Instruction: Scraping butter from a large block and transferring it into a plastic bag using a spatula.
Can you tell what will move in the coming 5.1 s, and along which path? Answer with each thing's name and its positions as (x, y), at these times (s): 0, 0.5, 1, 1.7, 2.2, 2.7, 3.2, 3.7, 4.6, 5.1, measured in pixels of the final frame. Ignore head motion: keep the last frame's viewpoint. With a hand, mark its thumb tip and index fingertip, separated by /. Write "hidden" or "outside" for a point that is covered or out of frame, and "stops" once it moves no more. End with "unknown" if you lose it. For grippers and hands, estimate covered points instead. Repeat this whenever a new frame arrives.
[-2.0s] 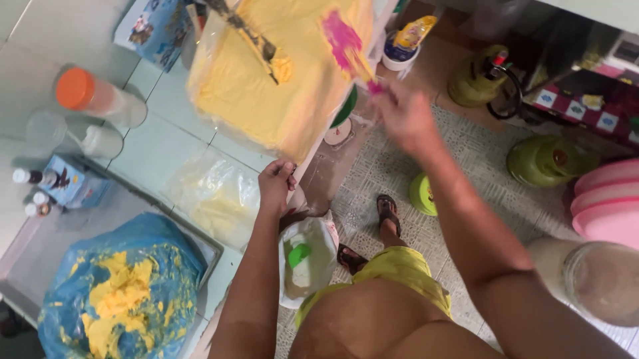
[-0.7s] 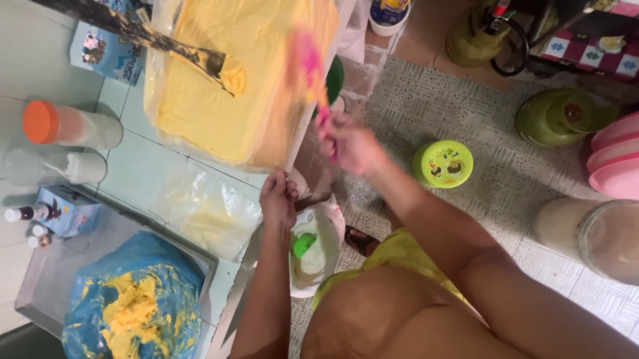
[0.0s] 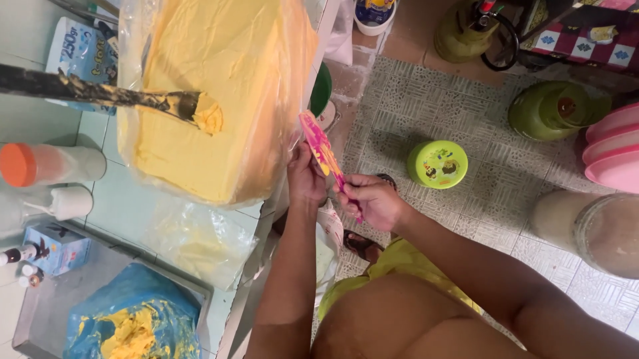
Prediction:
pink spatula: (326, 158) (414, 84) (477, 60) (458, 39) (454, 31) (470, 25) (469, 24) (463, 41) (330, 41) (342, 18)
clear plastic butter wrapper: (280, 170) (294, 116) (297, 47) (297, 72) (297, 72) (297, 72) (300, 59) (309, 73) (308, 115) (296, 134)
left hand: (305, 141)/(300, 130) (308, 68)/(314, 50) (300, 2)/outside (302, 30)/(321, 29) (309, 12)/(320, 11) (299, 28)/(320, 19) (322, 16)/(330, 19) (329, 37)/(339, 39) (322, 87)/(324, 85) (312, 136)/(305, 138)
right hand: (344, 188)/(340, 189) (422, 132)/(412, 129) (472, 112)/(465, 111) (460, 87)/(449, 84) (457, 77)/(447, 75) (472, 73)/(460, 70) (471, 71)/(461, 69) (470, 82)/(461, 81) (369, 11)/(356, 18) outside

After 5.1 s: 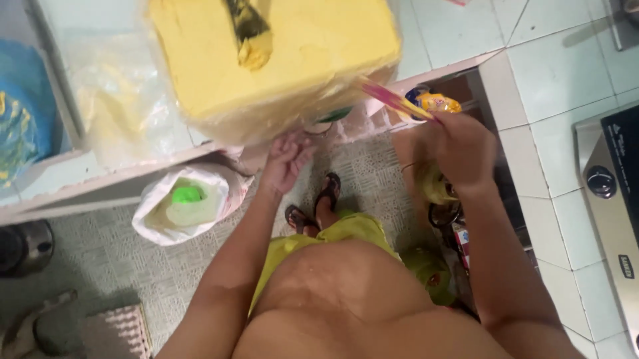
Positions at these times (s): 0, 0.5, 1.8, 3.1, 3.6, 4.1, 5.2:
pink spatula: (399, 103) (367, 109) (322, 125) (352, 127) (396, 109) (440, 82) (251, 137)
clear plastic butter wrapper: (290, 122) (271, 124) (260, 123) (262, 122) stops
left hand: (298, 139)/(292, 133) (246, 153)/(245, 146) (232, 140)/(232, 141) (234, 141)/(234, 141) stops
right hand: (432, 127)/(429, 117) (393, 123)/(394, 114) (349, 138)/(352, 132) (384, 139)/(382, 131) (421, 118)/(414, 107) (467, 91)/(467, 84) (302, 147)/(301, 137)

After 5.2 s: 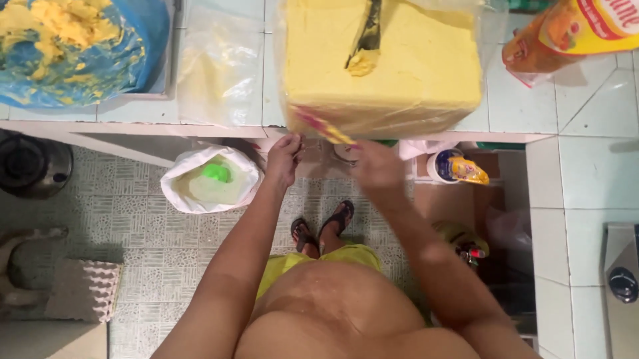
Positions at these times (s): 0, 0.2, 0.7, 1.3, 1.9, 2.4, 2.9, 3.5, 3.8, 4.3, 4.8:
pink spatula: (327, 130) (338, 138) (379, 148) (376, 138) (406, 49) (496, 98) (444, 208) (423, 189) (413, 135) (429, 132) (460, 152)
large butter block with a scraper stuck in it: (382, 60) (382, 60) (382, 60) (382, 60) (382, 60) (382, 60) (363, 53) (358, 58) (364, 68) (373, 83) (379, 93)
clear plastic butter wrapper: (329, 126) (322, 124) (322, 125) (319, 125) (326, 126) (317, 116) (274, 61) (269, 66) (273, 76) (293, 113) (316, 118)
left hand: (299, 135)/(298, 135) (300, 135)/(299, 136) (301, 135)/(303, 136) (301, 135)/(304, 135) (293, 137)/(296, 134) (243, 78)/(247, 71) outside/(293, 6) (239, 20)/(282, 32) (239, 47)/(273, 46) (261, 125)/(282, 120) (294, 103)/(292, 101)
right hand: (368, 153)/(371, 144) (365, 160)/(368, 156) (403, 169)/(407, 162) (396, 163)/(402, 157) (432, 85)/(431, 79) (501, 142)/(506, 134) (420, 241)/(429, 233) (396, 205)/(399, 199) (391, 149)/(394, 146) (405, 154)/(407, 150) (432, 164)/(437, 162)

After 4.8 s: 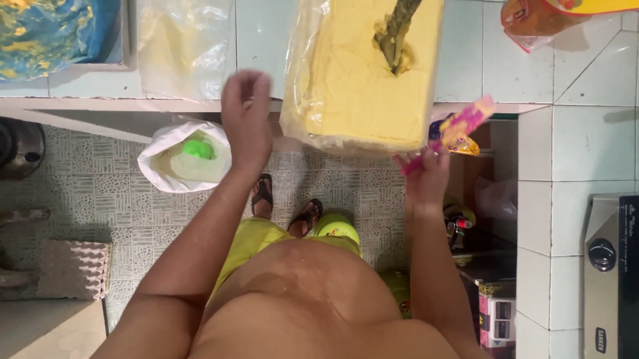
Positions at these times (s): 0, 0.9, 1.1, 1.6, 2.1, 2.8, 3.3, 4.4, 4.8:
pink spatula: (454, 132) (462, 199) (463, 201) (458, 207) (452, 205) (467, 201) (440, 197) (441, 188) (358, 177)
large butter block with a scraper stuck in it: (367, 68) (359, 82) stops
clear plastic butter wrapper: (302, 95) (301, 63) (296, 86) (274, 114) (290, 123) (324, 144) (331, 144) (329, 143) (325, 141)
left hand: (270, 83)/(268, 80) (312, 114)/(299, 102) (294, 102)/(285, 116) (250, 116)/(253, 126) (267, 110)/(269, 113) (336, 160)/(337, 157) (350, 166)/(349, 159) (347, 158)/(348, 156) (349, 157)/(348, 157)
right hand: (424, 145)/(430, 143) (440, 209)/(441, 205) (440, 210)/(442, 208) (440, 218)/(440, 214) (433, 219)/(434, 213) (467, 229)/(470, 218) (457, 224)/(459, 215) (468, 205)/(468, 202) (389, 197)/(383, 189)

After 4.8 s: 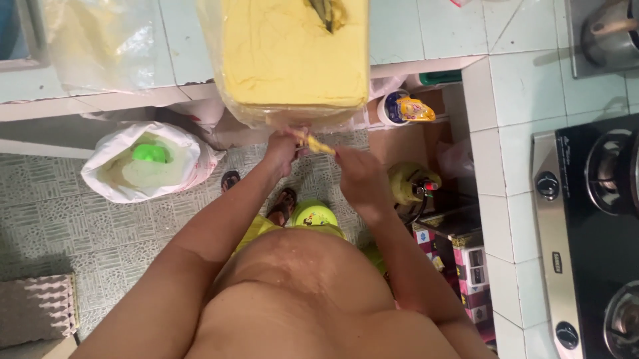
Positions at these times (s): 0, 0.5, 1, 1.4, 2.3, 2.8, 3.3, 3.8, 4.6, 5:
pink spatula: (315, 144) (314, 140) (316, 144) (323, 135) (401, 130) (292, 125) (300, 132) (285, 133) (300, 133) (321, 134)
clear plastic butter wrapper: (280, 118) (279, 119) (279, 121) (280, 118) (283, 120) (254, 112) (239, 94) (251, 93) stops
left hand: (306, 128)/(305, 130) (305, 135)/(307, 132) (306, 132)/(306, 131) (307, 131)/(308, 132) (307, 128)/(306, 130) (264, 131)/(263, 130) (233, 117)/(238, 113) (233, 109)/(238, 107) (238, 100)/(241, 104) (233, 98)/(237, 104)
right hand: (349, 158)/(341, 151) (355, 163)/(349, 152) (356, 161)/(360, 152) (353, 153)/(355, 150) (424, 144)/(426, 139) (330, 146)/(329, 140) (325, 147)/(325, 141) (308, 150)/(308, 145) (313, 151)/(313, 147) (334, 152)/(333, 148)

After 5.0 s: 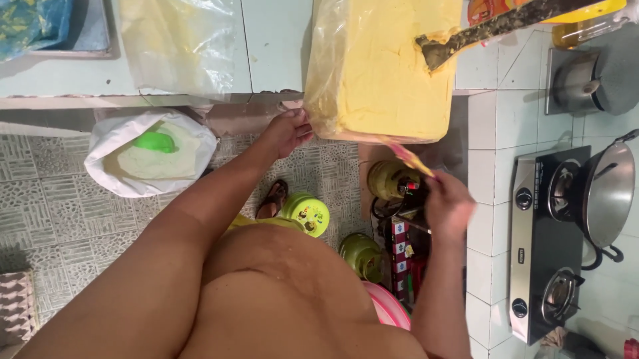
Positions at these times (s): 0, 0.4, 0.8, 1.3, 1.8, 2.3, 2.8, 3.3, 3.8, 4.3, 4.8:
pink spatula: (412, 161) (362, 160) (469, 121) (468, 183) (399, 191) (417, 146) (469, 106) (487, 88) (477, 136) (482, 161) (471, 174)
large butter block with a scraper stuck in it: (391, 70) (391, 70) (391, 70) (391, 70) (395, 44) (375, 41) (392, 34) (399, 28) stops
clear plastic butter wrapper: (321, 105) (321, 102) (318, 95) (326, 86) (330, 60) (324, 47) (365, 77) (371, 72) (387, 63) (373, 67) (384, 85)
left hand: (304, 108)/(305, 113) (302, 109)/(305, 115) (300, 110)/(303, 114) (280, 88)/(284, 95) outside outside outside (334, 39)/(308, 23) outside (361, 1)/(363, 16) (340, 53)/(348, 56)
right hand: (423, 177)/(426, 175) (379, 176)/(380, 171) (452, 167)/(453, 156) (450, 225)/(453, 211) (377, 195)/(380, 186) (384, 134)/(385, 130) (439, 113)/(441, 112) (458, 101)/(457, 97) (459, 141)/(456, 137) (462, 166)/(458, 162) (453, 180)/(449, 179)

